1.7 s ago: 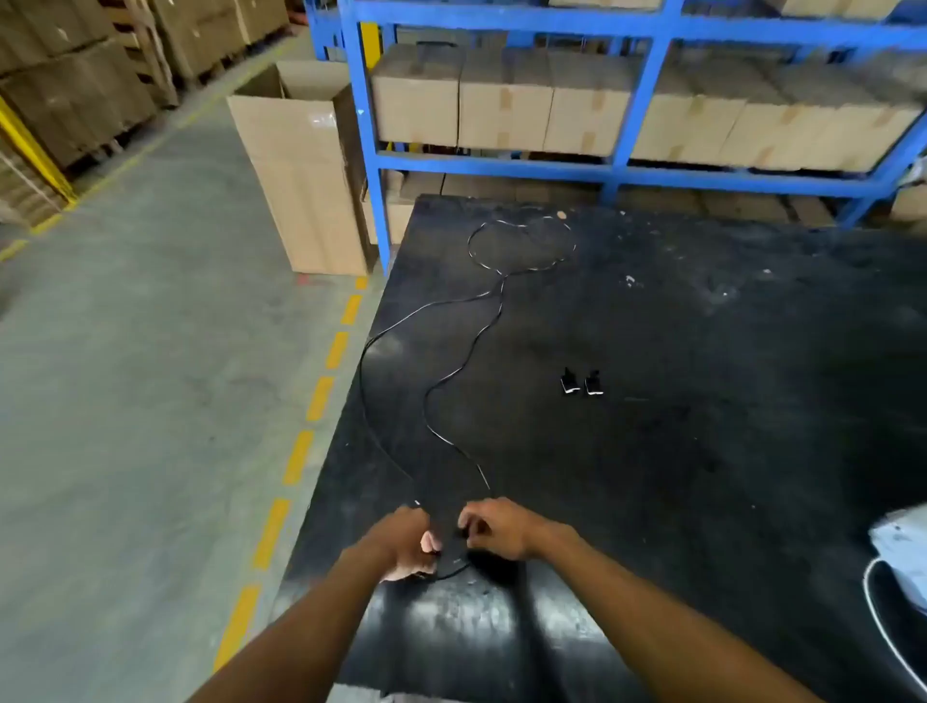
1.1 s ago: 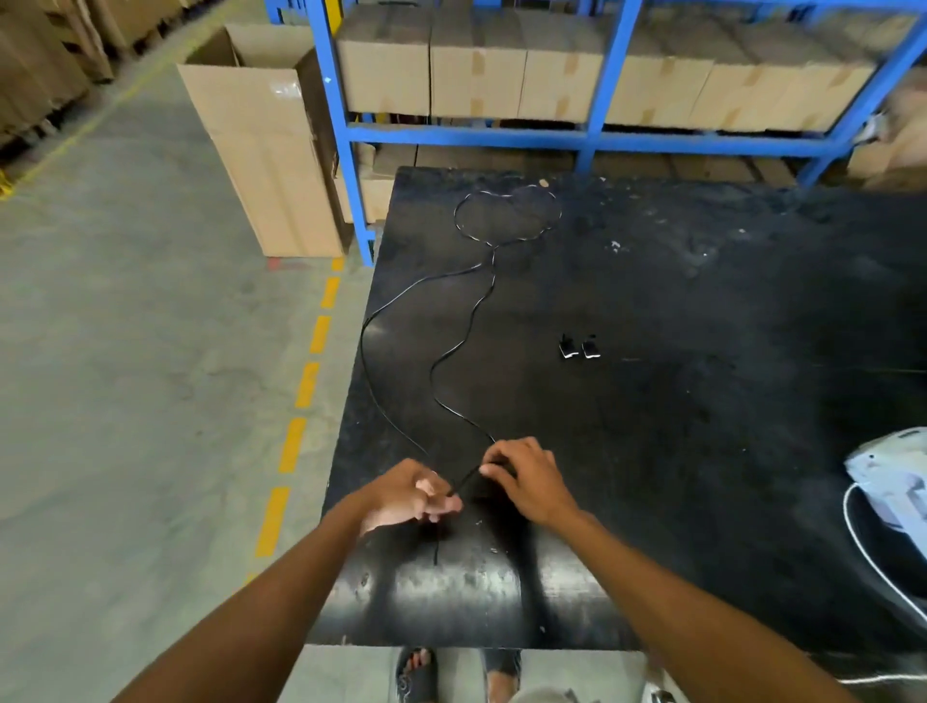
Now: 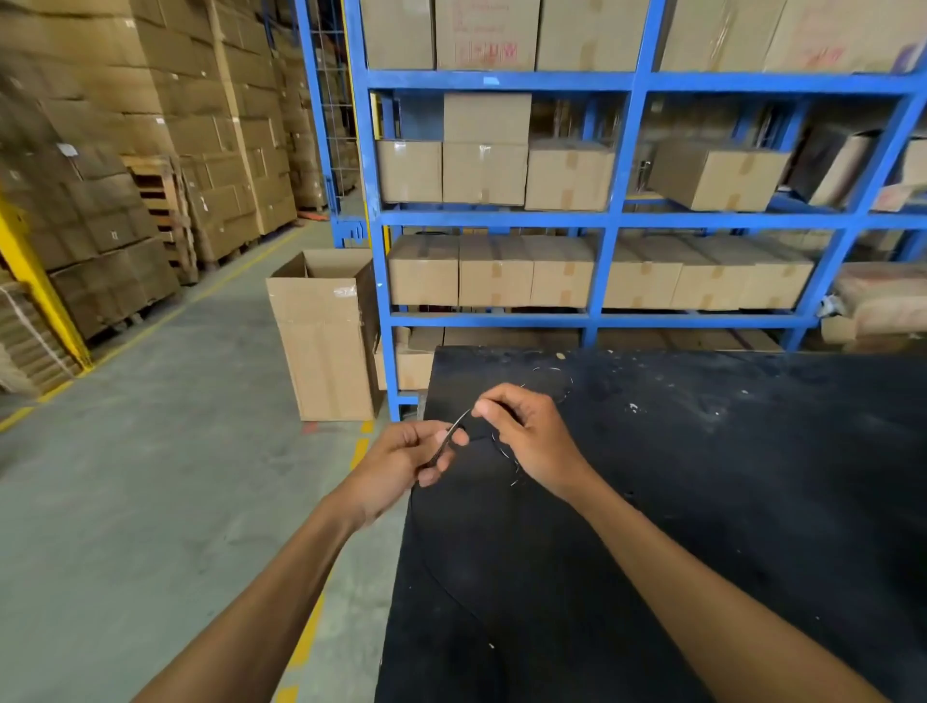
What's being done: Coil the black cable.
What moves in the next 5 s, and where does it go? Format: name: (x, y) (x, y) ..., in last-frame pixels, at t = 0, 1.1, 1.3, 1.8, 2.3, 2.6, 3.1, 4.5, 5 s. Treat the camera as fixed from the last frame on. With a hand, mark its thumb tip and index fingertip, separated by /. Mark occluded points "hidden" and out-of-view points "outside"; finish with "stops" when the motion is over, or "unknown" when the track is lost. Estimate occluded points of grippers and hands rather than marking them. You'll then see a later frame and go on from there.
black cable: (458, 426) (407, 379) (355, 292) (390, 392) (326, 302) (366, 384) (313, 270) (355, 335) (277, 232)
left hand: (441, 433)/(467, 446) (393, 364)/(414, 386) (352, 297)/(381, 273) (380, 387)/(411, 397) (342, 308)/(361, 328) (361, 377)/(394, 392) (319, 270)/(350, 280) (354, 300)/(371, 335) (315, 237)/(344, 254)
right hand: (479, 403)/(474, 414) (437, 350)/(433, 364) (409, 427)/(402, 460) (442, 329)/(432, 344) (358, 469)/(363, 496) (415, 335)/(410, 351) (362, 430)/(347, 452) (410, 296)/(397, 316) (336, 384)/(323, 423)

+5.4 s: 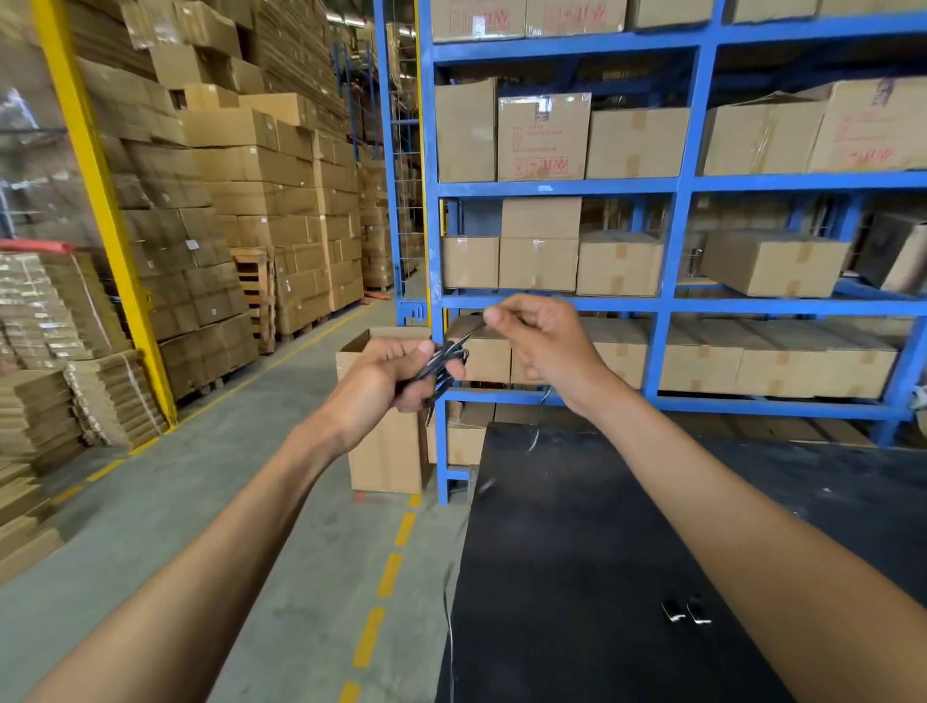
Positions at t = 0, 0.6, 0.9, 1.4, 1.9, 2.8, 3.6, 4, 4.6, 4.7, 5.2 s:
black cable: (439, 365) (432, 275) (483, 351) (462, 297) (483, 390) (470, 392) (457, 351) (474, 347) (492, 339) (505, 346) (555, 387)
left hand: (434, 338)/(465, 370) (444, 288)/(457, 301) (476, 350)/(511, 357) (452, 275)/(488, 273) (481, 368)/(515, 385) (468, 360)/(506, 389) (473, 351)/(451, 390) (458, 301)/(494, 339) (511, 338)/(497, 380) (522, 344)/(504, 386) (558, 363)/(580, 398)
right hand: (485, 307)/(483, 326) (470, 398)/(458, 422) (532, 305)/(535, 310) (491, 408)/(464, 413) (539, 300)/(529, 333) (513, 333)/(511, 354) (496, 378)/(491, 417) (548, 315)/(531, 342) (502, 405)/(489, 424) (508, 386)/(508, 407) (575, 356)/(573, 351)

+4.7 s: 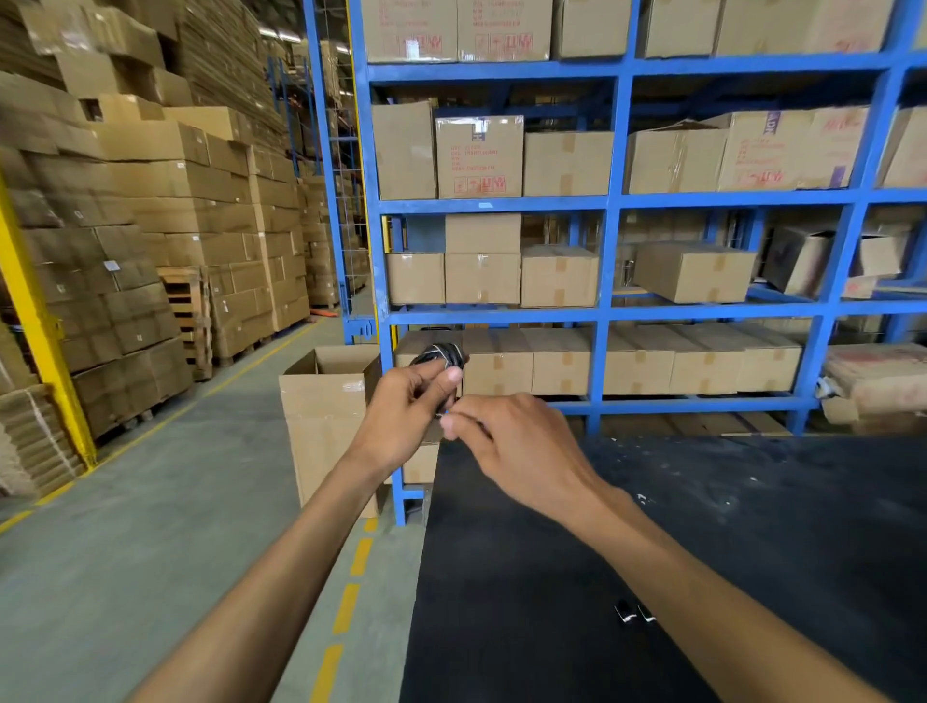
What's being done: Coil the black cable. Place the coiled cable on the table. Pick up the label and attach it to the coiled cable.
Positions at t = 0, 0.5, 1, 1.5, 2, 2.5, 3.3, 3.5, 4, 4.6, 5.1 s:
black cable: (440, 368) (492, 407) (534, 384) (572, 368) (599, 387) (609, 435) (626, 514) (626, 524) (622, 540) (631, 526) (642, 503)
black and white label clip: (646, 613) (646, 613) (646, 613) (646, 613) (646, 613) (646, 613) (646, 613) (646, 613) (648, 606) (656, 530) (645, 496)
left hand: (459, 365)/(443, 409) (493, 383)/(518, 416) (526, 359)/(540, 398) (555, 334)/(571, 363) (588, 356)/(596, 361) (600, 415)/(605, 394) (620, 494)/(620, 483) (620, 504)/(622, 495) (618, 522)/(623, 513) (627, 510)/(634, 499) (634, 482)/(640, 467)
right hand: (444, 409)/(447, 430) (509, 375)/(507, 370) (554, 386)/(547, 358) (587, 361)/(593, 349) (616, 372)/(618, 359) (622, 421)/(625, 412) (648, 492)/(637, 491) (657, 512)/(644, 515) (651, 605)/(635, 584) (666, 525)/(671, 520) (653, 500)/(662, 491)

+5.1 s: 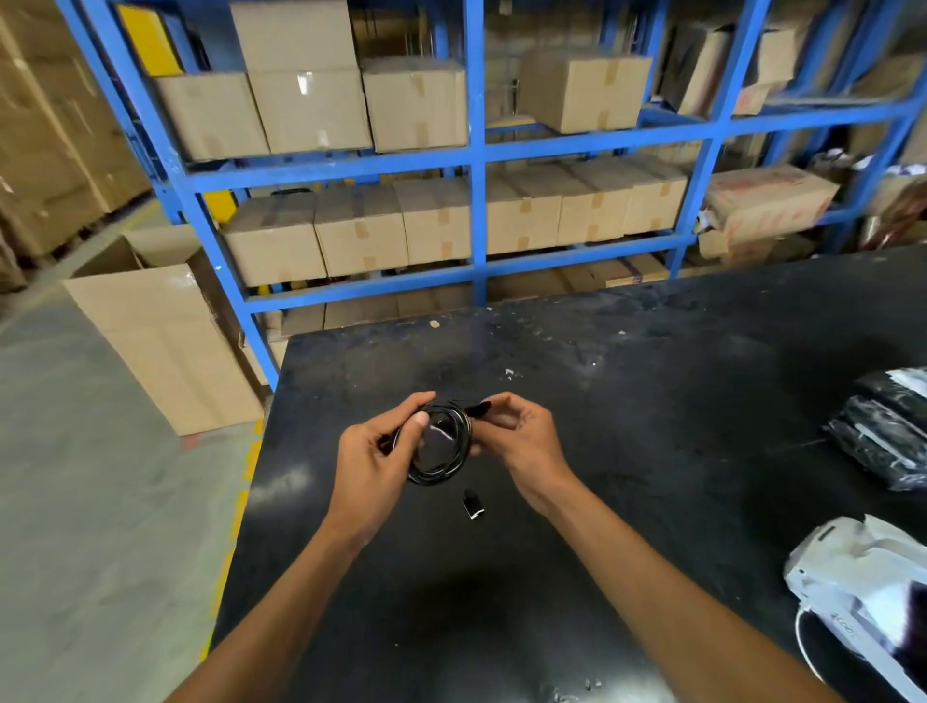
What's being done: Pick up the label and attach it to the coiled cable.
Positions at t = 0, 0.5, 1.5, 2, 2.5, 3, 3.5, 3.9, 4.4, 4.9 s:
black cable: (433, 444) (425, 451) (424, 439) (421, 441) (418, 443) (420, 437) (416, 432) (426, 441) (441, 424) (437, 458)
black and white label clip: (452, 422) (445, 421) (437, 415) (434, 417) (442, 415) (446, 406) (441, 407) (461, 416) (476, 411) (463, 455)
left hand: (423, 417)/(433, 391) (413, 421)/(425, 392) (416, 406)/(427, 381) (418, 406)/(429, 379) (412, 408)/(428, 383) (417, 407)/(425, 375) (415, 403)/(422, 368) (434, 413)/(440, 378) (424, 412)/(423, 382) (421, 435)/(425, 420)
right hand: (460, 427)/(471, 414) (458, 404)/(461, 393) (425, 430)/(455, 393) (434, 418)/(452, 423) (450, 404)/(462, 409) (459, 396)/(454, 375) (447, 404)/(446, 383) (449, 421)/(446, 391) (465, 408)/(472, 380) (474, 434)/(463, 435)

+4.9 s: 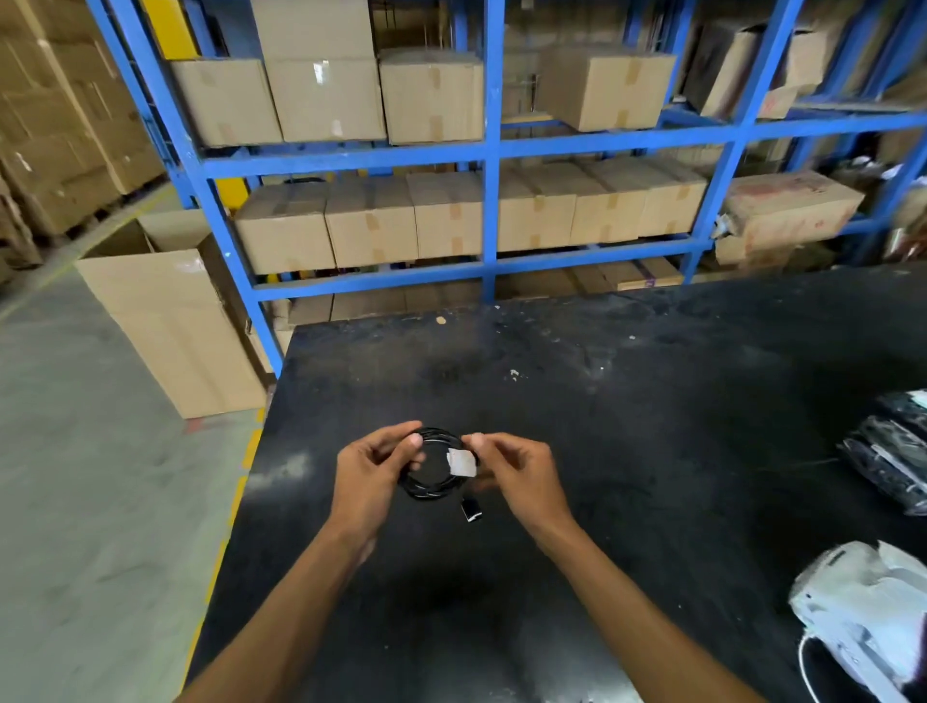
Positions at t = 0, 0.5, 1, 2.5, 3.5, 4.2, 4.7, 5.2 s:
black cable: (435, 464) (425, 487) (427, 482) (413, 484) (428, 484) (444, 496) (426, 493) (400, 503)
black and white label clip: (462, 462) (450, 492) (453, 486) (450, 487) (461, 483) (480, 499) (460, 499) (432, 509)
black and white label clip: (471, 509) (474, 500) (451, 472) (416, 455) (427, 453) (443, 459) (431, 458) (404, 466)
left hand: (419, 440)/(424, 425) (419, 468)/(419, 456) (421, 464)/(421, 453) (395, 456)/(398, 442) (411, 457)/(416, 440) (436, 465)/(424, 465) (419, 461)/(405, 460) (379, 476)/(378, 467)
right hand: (474, 441)/(463, 442) (491, 507)/(465, 488) (460, 468)/(456, 460) (408, 488)/(412, 430) (433, 432)/(442, 438) (468, 437)/(460, 447) (435, 436)/(466, 432) (408, 463)/(424, 441)

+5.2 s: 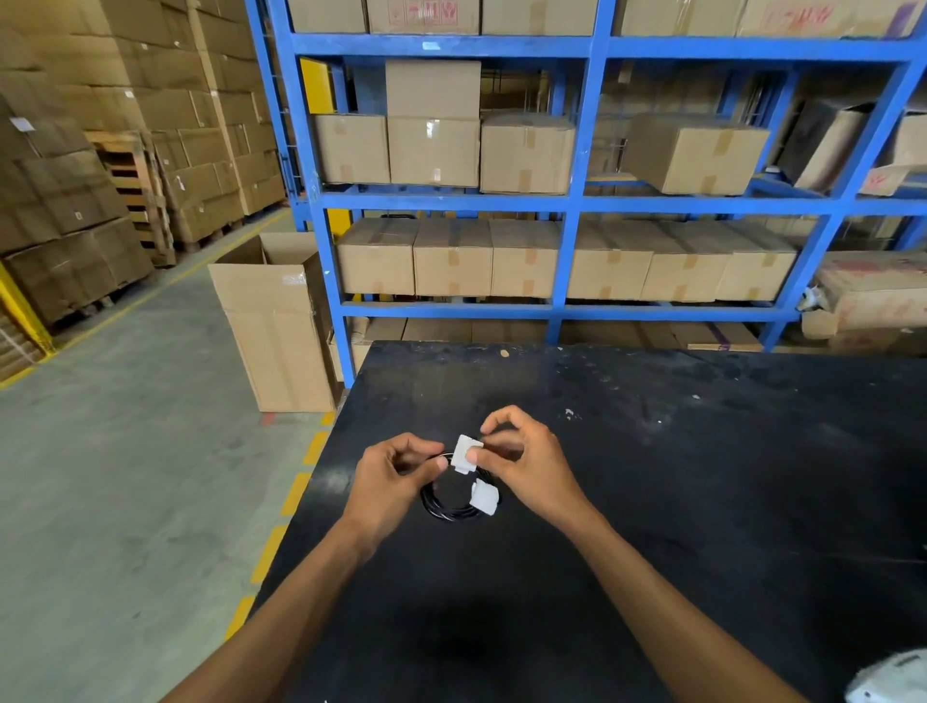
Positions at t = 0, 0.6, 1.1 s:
black cable: (458, 487) (420, 617) outside
black and white label clip: (484, 497) (448, 619) outside
black and white label clip: (466, 454) (429, 582) (410, 678)
left hand: (444, 461)/(443, 452) (393, 606)/(405, 587) outside
right hand: (469, 453)/(486, 437) (442, 608)/(443, 593) outside/(427, 693)

